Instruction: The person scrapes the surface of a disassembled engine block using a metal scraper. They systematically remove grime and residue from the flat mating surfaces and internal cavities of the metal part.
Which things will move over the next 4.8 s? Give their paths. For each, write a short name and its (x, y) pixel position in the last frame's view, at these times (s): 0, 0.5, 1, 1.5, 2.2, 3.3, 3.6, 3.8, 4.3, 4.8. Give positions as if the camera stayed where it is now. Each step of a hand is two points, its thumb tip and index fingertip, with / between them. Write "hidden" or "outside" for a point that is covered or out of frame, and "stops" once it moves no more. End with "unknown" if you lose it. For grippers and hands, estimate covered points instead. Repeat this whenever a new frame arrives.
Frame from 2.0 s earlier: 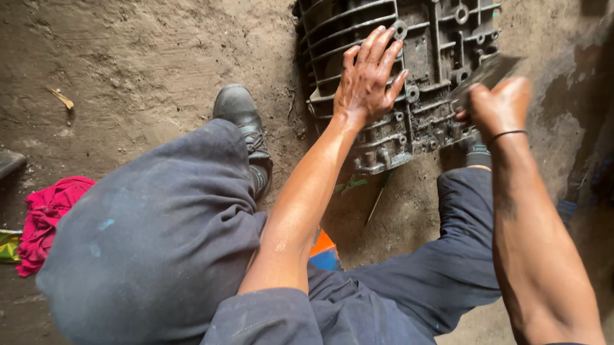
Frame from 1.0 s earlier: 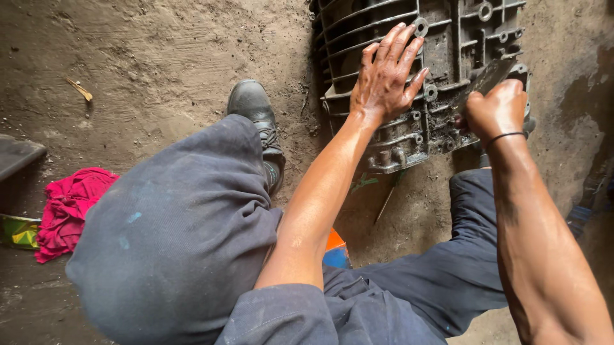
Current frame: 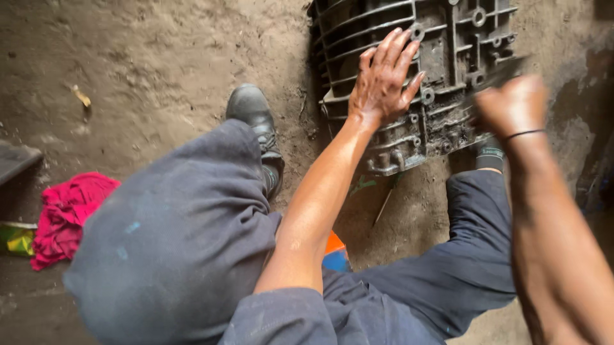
flat dark metal scraper: (497, 79) (494, 79) (481, 78) (467, 92) (479, 81) hidden hidden hidden hidden hidden
left hand: (422, 68)/(414, 32) (421, 69)/(416, 31) (422, 70)/(416, 32) (422, 69)/(414, 33) (423, 68)/(416, 30) (510, 68)/(485, 71) (505, 68)/(480, 69) (502, 73)/(484, 72) (506, 82)/(479, 87) (508, 78)/(485, 78)
right hand: (480, 92)/(480, 97) (479, 93)/(477, 104) (469, 89)/(470, 98) (452, 100)/(452, 113) (466, 95)/(461, 106) (452, 95)/(464, 92) (453, 98)/(459, 84) (450, 96)/(455, 84) (451, 112)/(449, 106) (457, 106)/(459, 96)

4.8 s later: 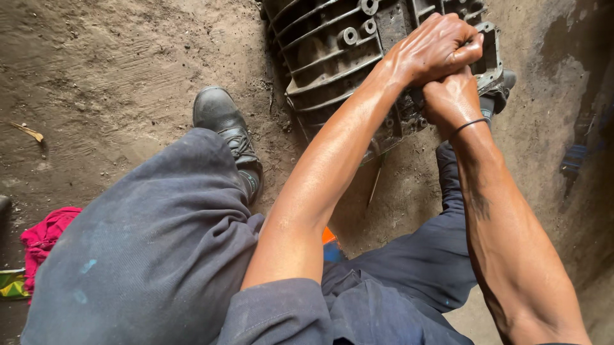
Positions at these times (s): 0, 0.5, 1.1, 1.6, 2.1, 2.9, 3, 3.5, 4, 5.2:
flat dark metal scraper: hidden hidden hidden hidden (466, 51) (452, 53) (462, 52) (450, 55) (461, 58) (452, 56)
left hand: (478, 43)/(456, 48) (478, 44)/(462, 48) (476, 53)/(465, 59) (476, 45)/(460, 50) outside outside outside outside outside outside
right hand: (432, 82)/(433, 70) (432, 86)/(432, 87) (430, 85)/(421, 82) (430, 83)/(424, 76) (441, 69)/(440, 83) (447, 64)/(466, 79) (444, 64)/(449, 65) (436, 66)/(438, 54) (442, 71)/(448, 60) (438, 69)/(456, 72)

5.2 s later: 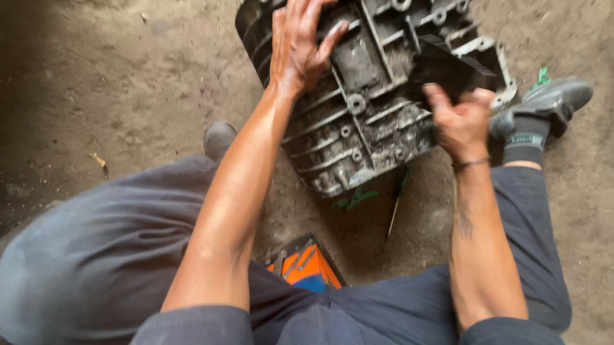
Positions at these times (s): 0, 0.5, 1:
flat dark metal scraper: (451, 73) (480, 73) (477, 76)
right hand: (435, 89)/(461, 89) (450, 91)/(481, 102) (454, 92)/(470, 102)

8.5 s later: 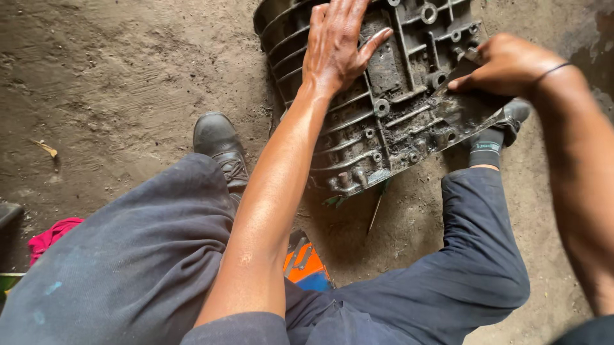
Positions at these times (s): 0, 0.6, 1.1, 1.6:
flat dark metal scraper: (472, 94) (461, 80) (449, 92) (408, 128)
right hand: (462, 83)/(490, 71) (456, 77)/(460, 74) (438, 95)/(440, 94) (416, 126)/(419, 114)

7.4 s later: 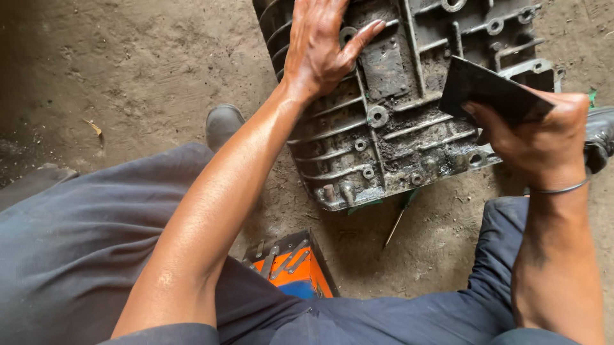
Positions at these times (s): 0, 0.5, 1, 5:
flat dark metal scraper: (489, 94) (474, 100) (461, 104) (485, 101)
right hand: (457, 107)/(469, 103) (462, 115)/(469, 106) (461, 110)/(467, 113) (449, 116)/(463, 107)

